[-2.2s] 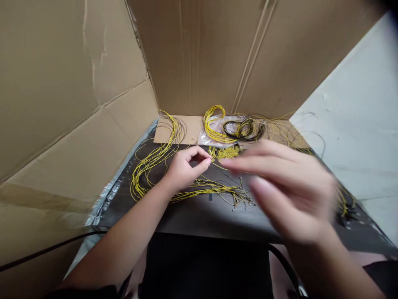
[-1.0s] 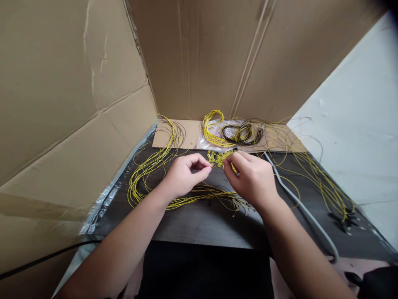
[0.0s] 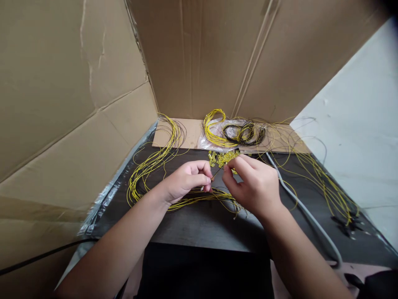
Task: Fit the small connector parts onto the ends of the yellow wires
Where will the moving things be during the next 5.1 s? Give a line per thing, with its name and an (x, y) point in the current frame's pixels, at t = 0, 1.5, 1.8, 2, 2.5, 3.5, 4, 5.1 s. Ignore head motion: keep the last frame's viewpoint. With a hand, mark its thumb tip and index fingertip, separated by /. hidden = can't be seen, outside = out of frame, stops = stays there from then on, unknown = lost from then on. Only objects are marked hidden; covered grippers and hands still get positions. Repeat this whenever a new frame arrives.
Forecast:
yellow wire with black connector: (286, 184) (321, 141) (345, 141) (334, 148) hidden hidden hidden hidden
yellow wire with metal tip: hidden hidden hidden hidden hidden hidden (228, 183) (296, 188)
left hand: (214, 183)/(209, 179) (325, 52)/(319, 59) (325, 64)/(321, 71) (317, 92)/(311, 99) (278, 130)/(276, 133) (223, 178)/(221, 182) (222, 181)/(221, 180) (223, 186)/(213, 188)
right hand: (228, 168)/(231, 175) (321, 235)/(336, 257) (387, 245)/(394, 267) (375, 228)/(375, 247) (311, 197)/(308, 197) (238, 169)/(232, 181) (236, 174)/(236, 186) unknown

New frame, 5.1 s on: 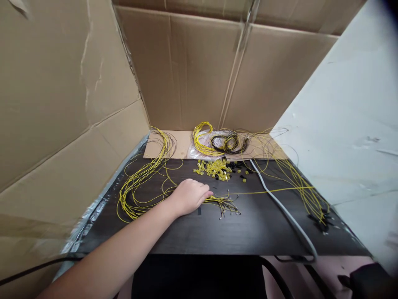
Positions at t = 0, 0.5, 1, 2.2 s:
yellow wire with metal tip: (274, 191) (283, 203) (268, 247) (232, 219)
left hand: (211, 193)/(203, 196) (212, 194)/(203, 196) (204, 185)/(216, 177) (203, 181)/(204, 192)

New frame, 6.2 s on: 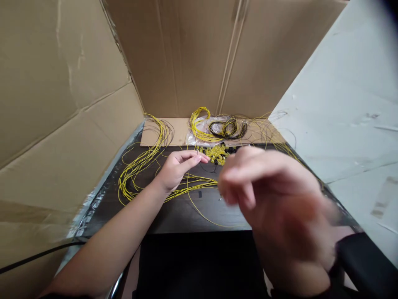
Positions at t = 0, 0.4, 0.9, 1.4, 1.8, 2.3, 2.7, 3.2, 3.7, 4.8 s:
yellow wire with metal tip: (200, 213) (198, 209) (186, 216) (186, 209) (205, 170) (192, 156) (193, 167) (194, 172) (187, 185) (181, 166)
left hand: (202, 157)/(207, 160) (191, 150)/(196, 153) (185, 148)/(191, 152) (174, 138)/(179, 140) (150, 129)/(154, 129) (175, 136)/(179, 137) (193, 150)/(197, 158) (196, 154)/(198, 161) (185, 144)/(189, 153) (131, 133)/(138, 132)
right hand: (273, 182)/(222, 174) (195, 183)/(188, 181) (182, 193)/(183, 200) (191, 206)/(181, 194) (256, 189)/(245, 185) (226, 158)/(220, 160) (212, 161)/(201, 166) (204, 174)/(201, 187) (202, 188)/(219, 194) (219, 166)/(231, 178)

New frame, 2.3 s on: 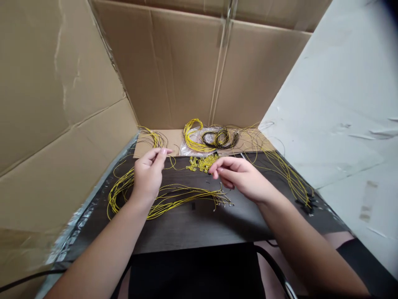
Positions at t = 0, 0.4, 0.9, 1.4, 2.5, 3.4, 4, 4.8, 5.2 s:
yellow wire with metal tip: (183, 169) (185, 180) (186, 185) (179, 199) (173, 179) (204, 183) (204, 186) (202, 171) (196, 179)
left hand: (167, 150)/(171, 151) (184, 164)/(188, 171) (188, 167)/(190, 174) (176, 158)/(181, 166) (124, 148)/(131, 147) (193, 175)/(195, 177) (197, 185)/(203, 171) (195, 181)/(198, 167) (198, 188)/(203, 165)
right hand: (216, 170)/(211, 172) (203, 173)/(193, 179) (195, 187)/(194, 200) (194, 201)/(211, 207) (211, 177)/(223, 189) (216, 166)/(226, 180) (209, 168)/(213, 183) (207, 170)/(209, 184) (199, 180)/(199, 188)

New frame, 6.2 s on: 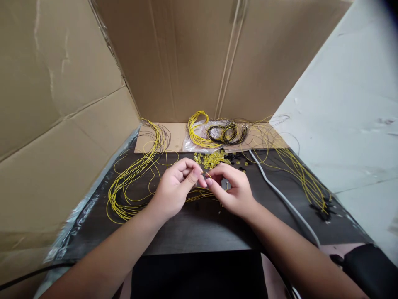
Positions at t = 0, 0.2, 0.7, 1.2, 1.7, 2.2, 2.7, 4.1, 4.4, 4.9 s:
yellow wire with metal tip: (207, 174) (207, 174) (206, 172) (206, 171) (205, 173) (202, 175) (207, 180) (193, 175) (192, 175) (199, 176)
left hand: (202, 169)/(200, 174) (203, 169)/(201, 174) (202, 171)/(200, 174) (203, 173)/(201, 173) (200, 174)/(200, 164) (196, 172)/(197, 165) (206, 181)/(201, 187) (203, 173)/(203, 180) (200, 173)/(202, 180) (198, 172)/(202, 177)
right hand: (207, 183)/(207, 182) (209, 182)/(209, 185) (212, 178)/(211, 179) (211, 181)/(209, 174) (212, 178)/(209, 178) (206, 182)/(204, 184) (210, 185)/(210, 187) (239, 156)/(237, 157) (237, 159)/(236, 158) (245, 160)/(240, 160)

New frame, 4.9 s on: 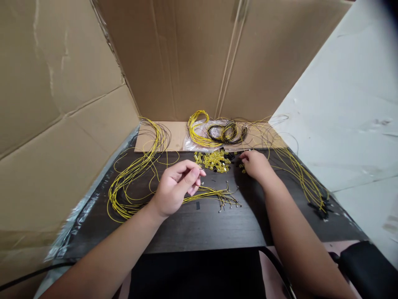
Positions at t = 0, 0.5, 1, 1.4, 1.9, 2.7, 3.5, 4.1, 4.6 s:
yellow wire with metal tip: (200, 174) (199, 171) (200, 174) (201, 173) (204, 173) (207, 177) (206, 178) (207, 178) (211, 179)
small black connector: hidden (236, 160) (236, 161) (237, 159) (217, 163) (209, 178) (209, 178) (210, 178) (215, 178)
left hand: (199, 171)/(203, 175) (197, 173)/(202, 178) (198, 175)/(204, 180) (199, 175)/(204, 180) (205, 175)/(208, 181) (208, 181)/(208, 186) (209, 180)/(208, 191) stops
right hand: (244, 159)/(240, 159) (236, 162)/(236, 161) (237, 161)/(237, 163) (239, 159)/(239, 159) (226, 163)/(218, 163) (214, 181)/(210, 179) (214, 180)/(210, 176) (215, 182)/(210, 179) (216, 182)/(213, 182)

